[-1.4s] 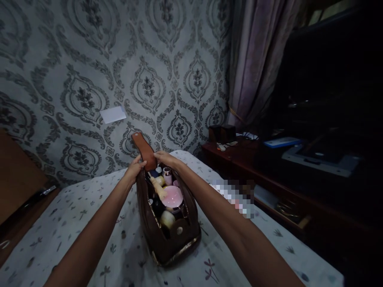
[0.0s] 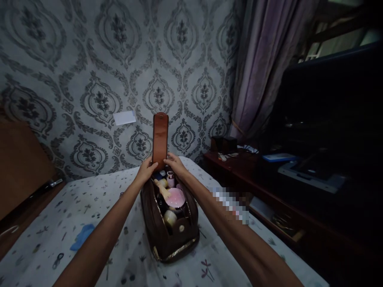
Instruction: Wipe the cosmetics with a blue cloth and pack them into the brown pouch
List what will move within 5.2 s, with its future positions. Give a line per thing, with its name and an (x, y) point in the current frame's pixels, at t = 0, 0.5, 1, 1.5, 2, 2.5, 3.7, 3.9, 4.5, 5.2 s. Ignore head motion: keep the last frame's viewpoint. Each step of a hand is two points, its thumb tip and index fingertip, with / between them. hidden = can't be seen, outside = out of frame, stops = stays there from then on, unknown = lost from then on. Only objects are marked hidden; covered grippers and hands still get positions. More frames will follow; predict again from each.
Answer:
right hand: (163, 161)/(163, 155) (164, 164)/(163, 161) (166, 174)/(162, 170) (172, 190)/(168, 176) (181, 195)/(176, 187) (183, 192)/(176, 184) (170, 178)/(166, 170) (170, 178)/(165, 171) (169, 180)/(165, 170) (165, 206)/(167, 175)

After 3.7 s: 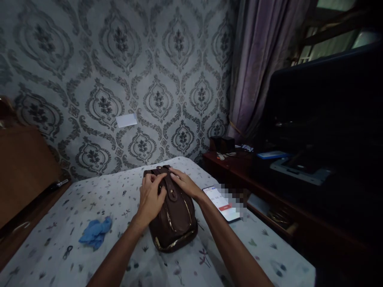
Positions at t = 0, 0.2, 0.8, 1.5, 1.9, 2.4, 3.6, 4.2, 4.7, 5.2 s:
left hand: (161, 186)/(166, 175) (162, 188)/(170, 176) (154, 183)/(163, 175) (151, 180)/(159, 174) (154, 182)/(159, 172) (161, 197)/(159, 183) (147, 175)/(150, 179) (148, 179)/(156, 180) (150, 181)/(153, 184) (150, 182)/(161, 188)
right hand: (169, 175)/(166, 168) (169, 175)/(165, 169) (169, 177)/(165, 168) (165, 200)/(167, 172) (164, 202)/(167, 172) (167, 187)/(168, 174) (155, 208)/(166, 183) (155, 207)/(166, 184) (160, 202)/(166, 184) (162, 201)/(167, 182)

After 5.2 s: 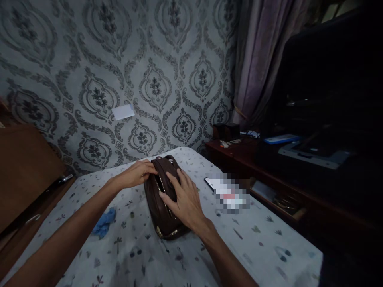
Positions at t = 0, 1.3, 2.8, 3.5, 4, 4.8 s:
left hand: (149, 174)/(160, 179) (174, 157)/(178, 159) (148, 150)/(152, 157) (150, 162)/(149, 163) unknown
right hand: (162, 192)/(167, 173) (158, 198)/(167, 175) (156, 183)/(161, 168) stops

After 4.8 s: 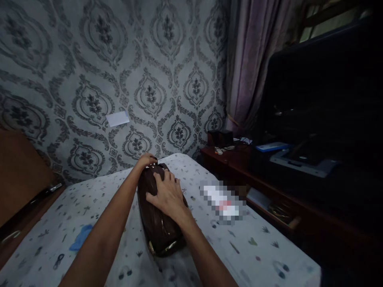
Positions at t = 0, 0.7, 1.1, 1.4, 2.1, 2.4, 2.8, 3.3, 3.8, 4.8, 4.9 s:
left hand: (158, 159)/(156, 158) (155, 154)/(153, 152) (156, 153)/(154, 151) (156, 152)/(154, 150) (160, 157)/(157, 158) (160, 159)/(157, 162) (159, 162)/(164, 164) (156, 167)/(164, 170) (158, 163)/(157, 166) (141, 164)/(141, 167) (142, 163)/(141, 168)

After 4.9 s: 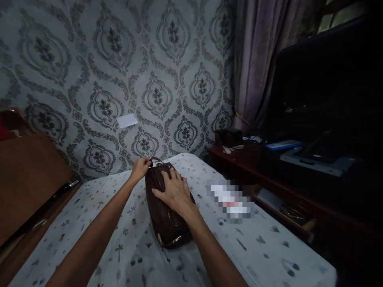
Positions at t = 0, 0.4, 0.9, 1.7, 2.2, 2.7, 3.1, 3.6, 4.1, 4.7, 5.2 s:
left hand: (150, 162)/(149, 166) (151, 161)/(151, 165) (153, 160)/(151, 157) (153, 163)/(152, 171) unknown
right hand: (154, 189)/(163, 171) (154, 190)/(163, 171) (154, 190)/(158, 174) (153, 188)/(158, 174) (168, 188)/(170, 178) (172, 189)/(176, 178) (169, 192)/(172, 182) (172, 190)/(174, 180) (166, 195)/(170, 183) stops

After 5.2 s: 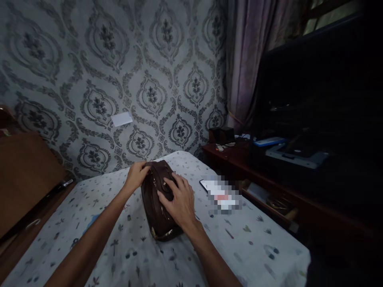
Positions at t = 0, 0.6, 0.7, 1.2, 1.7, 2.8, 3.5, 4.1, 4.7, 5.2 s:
right hand: (161, 190)/(163, 179) (162, 190)/(163, 180) (161, 190)/(163, 180) (167, 185)/(166, 177) (178, 183)/(171, 175) (177, 182)/(170, 175) (173, 183)/(171, 175) (168, 198)/(175, 181) stops

